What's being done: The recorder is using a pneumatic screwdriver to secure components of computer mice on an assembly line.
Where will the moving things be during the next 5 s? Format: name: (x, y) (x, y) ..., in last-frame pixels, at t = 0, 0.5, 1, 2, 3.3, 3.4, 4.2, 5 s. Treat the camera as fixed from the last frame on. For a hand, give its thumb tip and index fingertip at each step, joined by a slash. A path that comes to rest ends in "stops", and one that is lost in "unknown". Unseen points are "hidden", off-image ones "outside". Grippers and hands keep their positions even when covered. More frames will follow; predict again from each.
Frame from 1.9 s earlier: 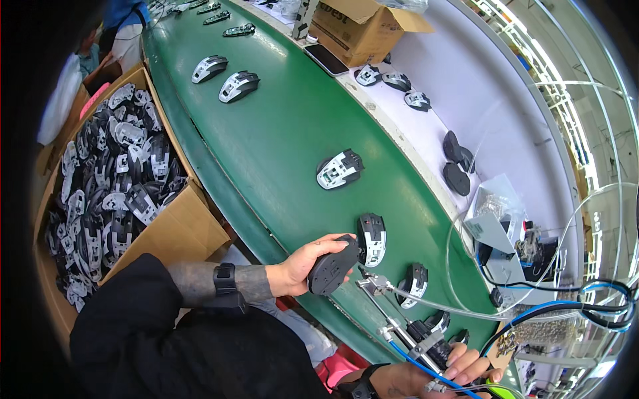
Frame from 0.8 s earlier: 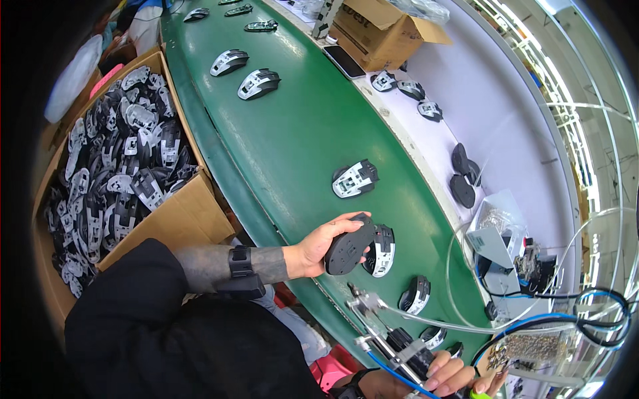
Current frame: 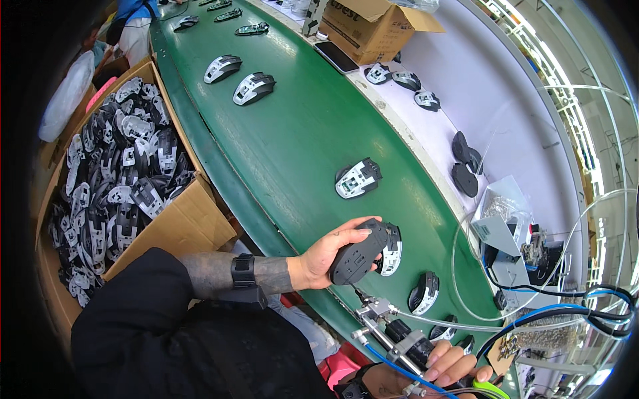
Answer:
pneumatic screwdriver with green lever: (419, 349) (416, 354) (408, 349) hidden (466, 329) (466, 329) hidden hidden
black and silver mouse: (358, 252) (361, 258) (359, 259) (333, 217) stops
black and silver mouse: (376, 73) (376, 73) (376, 73) (376, 73) (376, 73) (376, 73) (376, 73) (385, 88)
black and silver mouse shell: (254, 88) (254, 88) (254, 88) (252, 95) (271, 93) (271, 95) (262, 101) (262, 101)
left hand: (366, 233)/(380, 220) (370, 239)/(379, 229) (365, 240)/(373, 228) (276, 108)/(264, 82) (277, 113)/(271, 84) (276, 113)/(270, 84) (285, 97)/(275, 69) (387, 81)/(386, 72)
right hand: outside/(485, 376) outside/(491, 379) outside/(479, 376) (437, 311)/(472, 285) (388, 299)/(429, 322) (389, 300)/(429, 323) (404, 316)/(448, 329) (490, 328)/(512, 296)

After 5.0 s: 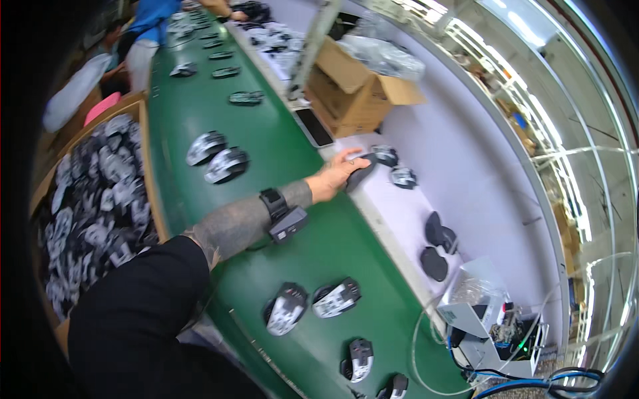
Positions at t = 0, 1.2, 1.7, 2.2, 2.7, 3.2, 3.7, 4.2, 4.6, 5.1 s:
black and silver mouse: (360, 171) (281, 366) (280, 370) (284, 357) (285, 371) (291, 331) (294, 340) (295, 328) (297, 342) (312, 300)
left hand: (362, 165)/(363, 151) (286, 362)/(310, 341) (286, 366)/(311, 346) (296, 343)/(314, 335) (298, 363)/(317, 352) (301, 322)/(317, 306) (302, 327)/(323, 310) (306, 317)/(319, 302) (309, 326)/(324, 315) (320, 315)/(326, 285)
right hand: outside/(462, 397) outside outside outside outside unknown

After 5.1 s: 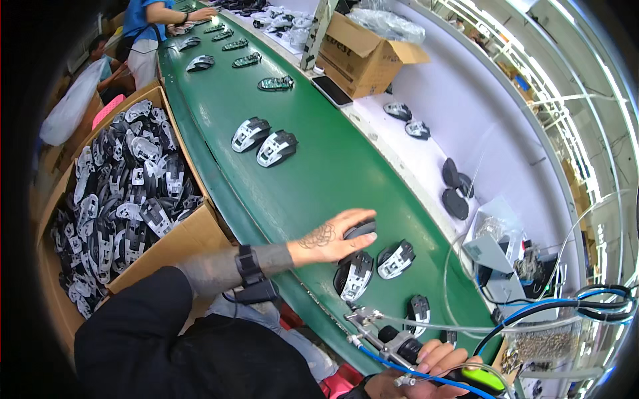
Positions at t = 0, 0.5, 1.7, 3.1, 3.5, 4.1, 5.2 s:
black and silver mouse: (359, 229) (343, 205) stops
black and silver mouse shell: (277, 148) (277, 148) (293, 151) (289, 92) (286, 97) stops
black and silver mouse shell: (251, 134) (251, 134) (251, 134) (251, 134) (251, 134) (259, 60) (266, 66)
left hand: (369, 242)/(370, 216) (184, 333)/(185, 331) (306, 171)/(307, 144) (295, 106)/(304, 91) (294, 146)/(287, 126) (259, 76)/(267, 57) (274, 79)/(271, 65)
right hand: outside/(472, 361) (466, 387)/(467, 369) (480, 318)/(470, 307) (493, 344)/(480, 335) unknown

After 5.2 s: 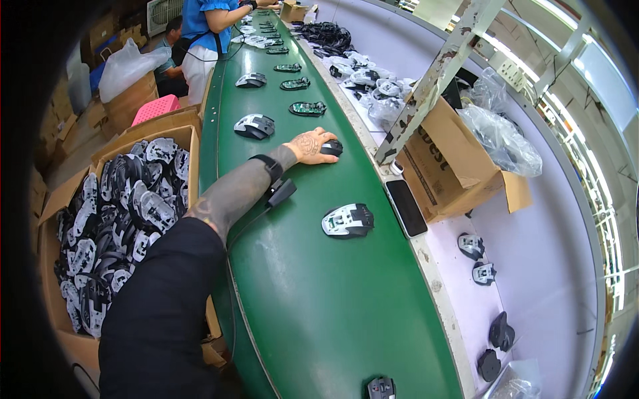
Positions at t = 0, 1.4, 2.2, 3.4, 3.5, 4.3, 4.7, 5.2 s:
black and silver mouse shell: (347, 220) (375, 339) (172, 364) hidden hidden outside stops
black and silver mouse shell: (326, 148) (283, 219) stops
brown cardboard box flap: (170, 339) (170, 339) (170, 339) (170, 339) (170, 339) (170, 339) (170, 339) (182, 350)
left hand: (333, 162)/(333, 140) (383, 350)/(429, 292) (181, 376)/(181, 342) outside outside/(377, 391) (280, 353)/(280, 335) (350, 358)/(356, 351) (149, 366)/(135, 350)

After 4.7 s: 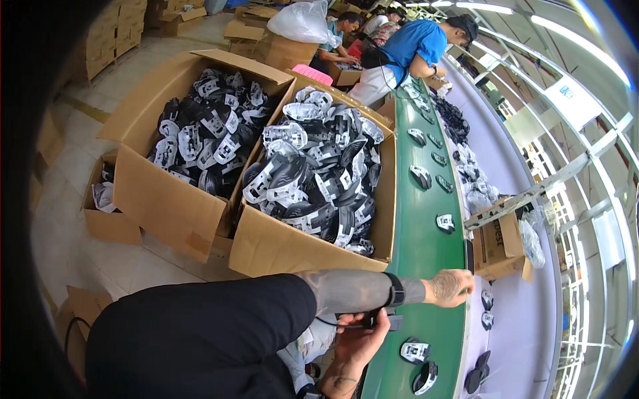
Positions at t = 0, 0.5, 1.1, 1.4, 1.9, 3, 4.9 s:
brown cardboard box flap: (300, 253) (304, 265) (285, 242) (299, 251) (278, 262) (284, 263) (94, 313)
left hand: (458, 299)/(463, 295) (306, 258)/(313, 237) (271, 229)/(277, 211) (295, 245)/(307, 226) (382, 248)/(375, 249) (362, 257)/(361, 251) (146, 341)/(144, 329)
right hand: (388, 312)/(364, 314) (356, 294)/(374, 284) (343, 262)/(369, 251) (336, 287)/(365, 278) (360, 255)/(355, 263) (307, 236)/(305, 254) (352, 258)/(365, 251)

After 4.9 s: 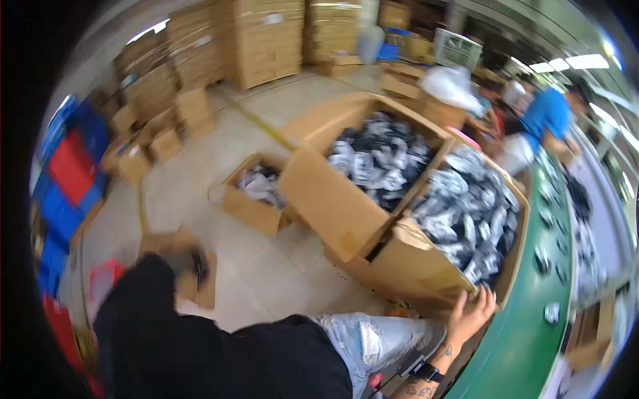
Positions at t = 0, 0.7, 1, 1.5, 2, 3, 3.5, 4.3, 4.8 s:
left hand: (225, 309)/(228, 300) (491, 384)/(505, 379) (513, 376)/(523, 370) (530, 327)/(538, 319) outside outside outside outside outside
right hand: (456, 286)/(469, 280) outside outside outside unknown

